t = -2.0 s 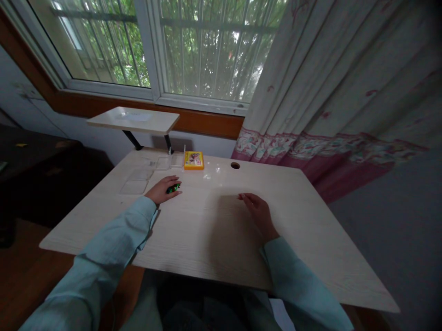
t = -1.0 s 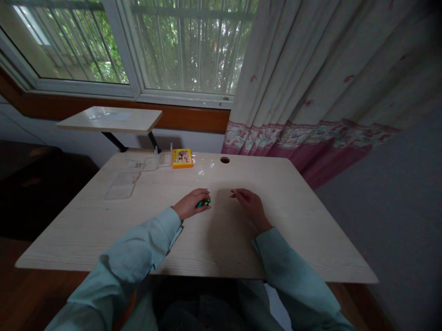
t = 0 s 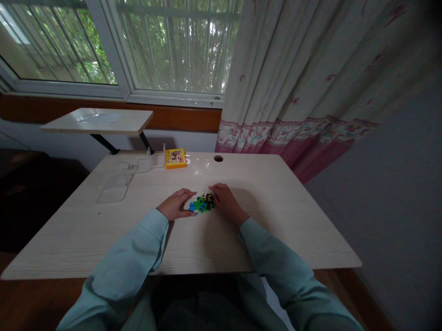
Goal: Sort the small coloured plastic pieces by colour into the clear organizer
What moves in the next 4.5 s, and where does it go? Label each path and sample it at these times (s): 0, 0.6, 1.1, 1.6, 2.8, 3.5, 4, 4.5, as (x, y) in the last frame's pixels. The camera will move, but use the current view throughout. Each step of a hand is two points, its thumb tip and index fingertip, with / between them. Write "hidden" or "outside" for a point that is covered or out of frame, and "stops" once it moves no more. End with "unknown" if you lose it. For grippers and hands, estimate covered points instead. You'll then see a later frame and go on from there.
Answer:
yellow hinged plastic case: (175, 158) (175, 158) (175, 158) (175, 158) (179, 160) (199, 165) (216, 171) (215, 170)
left hand: (194, 215)/(198, 194) (192, 210)/(200, 197) (190, 204)/(199, 197) (188, 207)/(197, 196) (205, 215)/(208, 194) (205, 216)/(208, 195) (205, 217)/(208, 196) (211, 216)/(215, 194)
right hand: (216, 195)/(208, 188) (217, 195)/(208, 192) (214, 196)/(204, 194) (211, 194)/(204, 194) (188, 172)/(182, 163) (207, 179)/(204, 169) (213, 185)/(221, 174) (210, 181)/(221, 170)

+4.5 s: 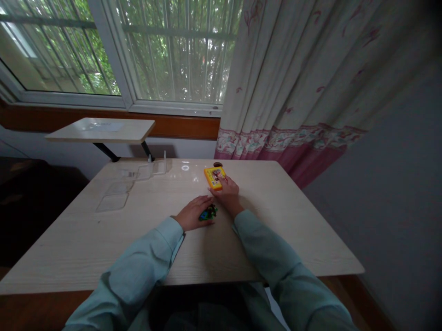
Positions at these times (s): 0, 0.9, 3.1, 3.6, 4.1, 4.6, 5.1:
yellow hinged plastic case: (215, 177) (207, 180) hidden (239, 180) stops
clear hinged plastic box: (160, 165) (160, 165) (160, 165) (160, 165) (160, 165) (159, 166) (177, 173)
right hand: (211, 188)/(221, 177) (215, 188)/(212, 180) unknown

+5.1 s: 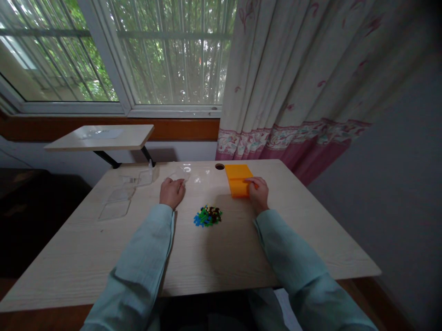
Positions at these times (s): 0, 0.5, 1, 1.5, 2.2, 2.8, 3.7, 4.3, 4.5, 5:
clear hinged plastic box: (179, 177) (185, 180) (199, 181) (214, 182) (219, 182) stops
clear hinged plastic box: (145, 176) (145, 176) (145, 176) (145, 176) (145, 176) (145, 176) (145, 176) (178, 184) (186, 185) (186, 187)
left hand: (184, 187)/(185, 181) (170, 188)/(174, 182) (191, 192)/(192, 190) (203, 197)/(207, 194) (206, 198)/(212, 190) (198, 192)/(202, 185) (153, 188)/(150, 182) (184, 190)/(185, 185) (190, 193)/(193, 187) (175, 198)/(176, 192)
right hand: (253, 184)/(246, 181) (253, 184)/(246, 181) (253, 184)/(246, 181) (235, 189)/(232, 180) (233, 193)/(230, 181) (232, 195)/(228, 195) (252, 184)/(245, 182) stops

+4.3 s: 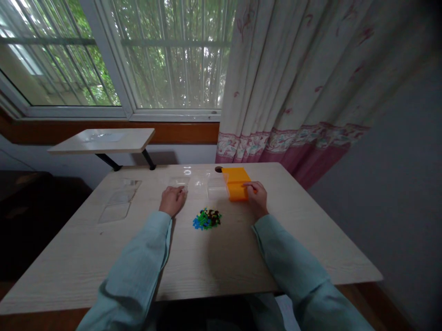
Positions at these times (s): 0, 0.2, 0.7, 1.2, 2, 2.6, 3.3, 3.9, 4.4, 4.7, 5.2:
clear hinged plastic box: (178, 187) (186, 187) (186, 190) (194, 191) stops
clear flat-lidded plastic box: (117, 206) (117, 206) (117, 206) (117, 206) (117, 206) (117, 206) (118, 200) (144, 198) (168, 190) (175, 190) (177, 189)
left hand: (184, 192)/(184, 188) (190, 195)/(193, 190) (175, 200)/(176, 194) (186, 202)/(188, 200) (187, 201)/(190, 198) (179, 198)/(182, 189) (131, 206)/(126, 203) (153, 205)/(151, 200) (178, 202)/(179, 193) (182, 202)/(184, 189) (186, 201)/(189, 194)

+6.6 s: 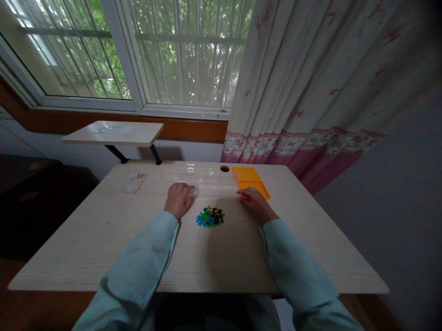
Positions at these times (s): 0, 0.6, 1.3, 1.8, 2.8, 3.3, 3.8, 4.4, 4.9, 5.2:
clear hinged plastic box: (228, 186) (228, 186) (228, 186) (228, 186) (228, 186) (228, 186) (233, 185) (234, 184) (237, 186) (237, 187)
clear flat-lidded plastic box: (186, 185) (189, 185) (189, 185) (189, 185) (189, 185) (189, 185) (196, 183) (197, 183) stops
small clear box with label: (135, 183) (135, 182) (165, 184) (168, 184) (171, 182) (174, 182) (178, 182) (179, 182) stops
left hand: (193, 196)/(194, 187) (144, 192)/(139, 189) (168, 196)/(171, 192) (169, 198)/(172, 194) (178, 201)/(183, 190) (182, 200)/(186, 192) (186, 200)/(190, 189) (187, 200)/(190, 193) stops
right hand: (243, 199)/(237, 194) (242, 198)/(237, 193) (242, 198)/(238, 193) (243, 198)/(238, 193) (245, 199)/(239, 197) (248, 198)/(243, 195) (251, 197)/(246, 195) (252, 198)/(247, 196) (255, 200)/(250, 199) (256, 200)/(249, 196)

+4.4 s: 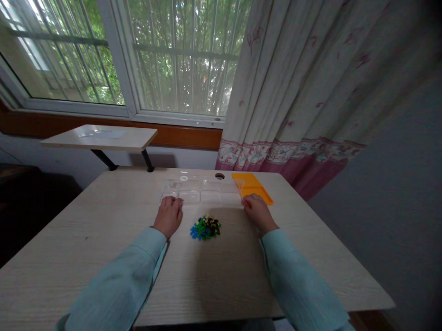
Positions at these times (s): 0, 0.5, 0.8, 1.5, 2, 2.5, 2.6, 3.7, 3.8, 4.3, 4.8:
left hand: (180, 209)/(184, 202) (181, 212)/(186, 204) (181, 210)/(185, 202) (204, 231)/(205, 219) (202, 233)/(199, 224) (200, 227)/(198, 226) stops
right hand: (249, 206)/(243, 205) (252, 209)/(246, 208) (252, 208)/(245, 205) (232, 208)/(227, 204) (218, 226)/(215, 224) (216, 225)/(214, 225) (216, 225)/(214, 225) (217, 213)/(216, 214) (219, 211)/(218, 211) (236, 199)/(235, 200) (235, 200)/(234, 201)

